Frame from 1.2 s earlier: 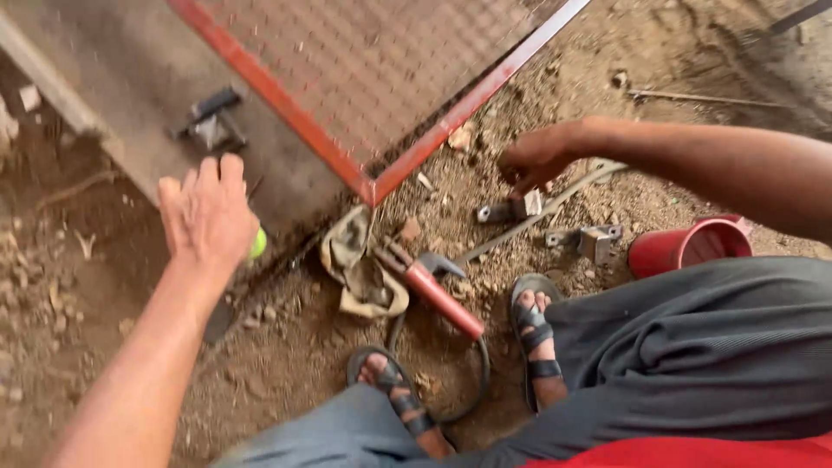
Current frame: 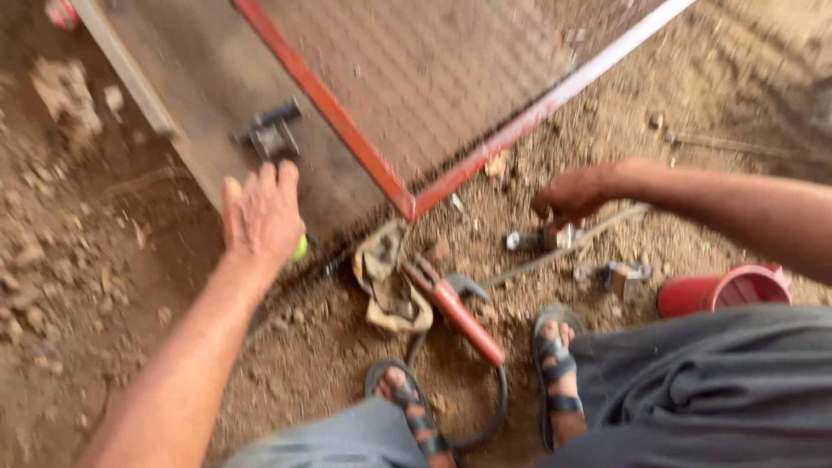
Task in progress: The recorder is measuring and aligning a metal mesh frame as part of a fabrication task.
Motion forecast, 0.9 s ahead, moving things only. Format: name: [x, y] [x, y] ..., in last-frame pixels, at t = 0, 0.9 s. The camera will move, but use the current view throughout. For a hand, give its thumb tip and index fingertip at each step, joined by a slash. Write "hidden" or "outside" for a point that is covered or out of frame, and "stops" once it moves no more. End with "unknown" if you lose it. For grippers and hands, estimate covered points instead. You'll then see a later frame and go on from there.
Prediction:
left hand: [281, 205]/[285, 178] [284, 182]/[291, 169]

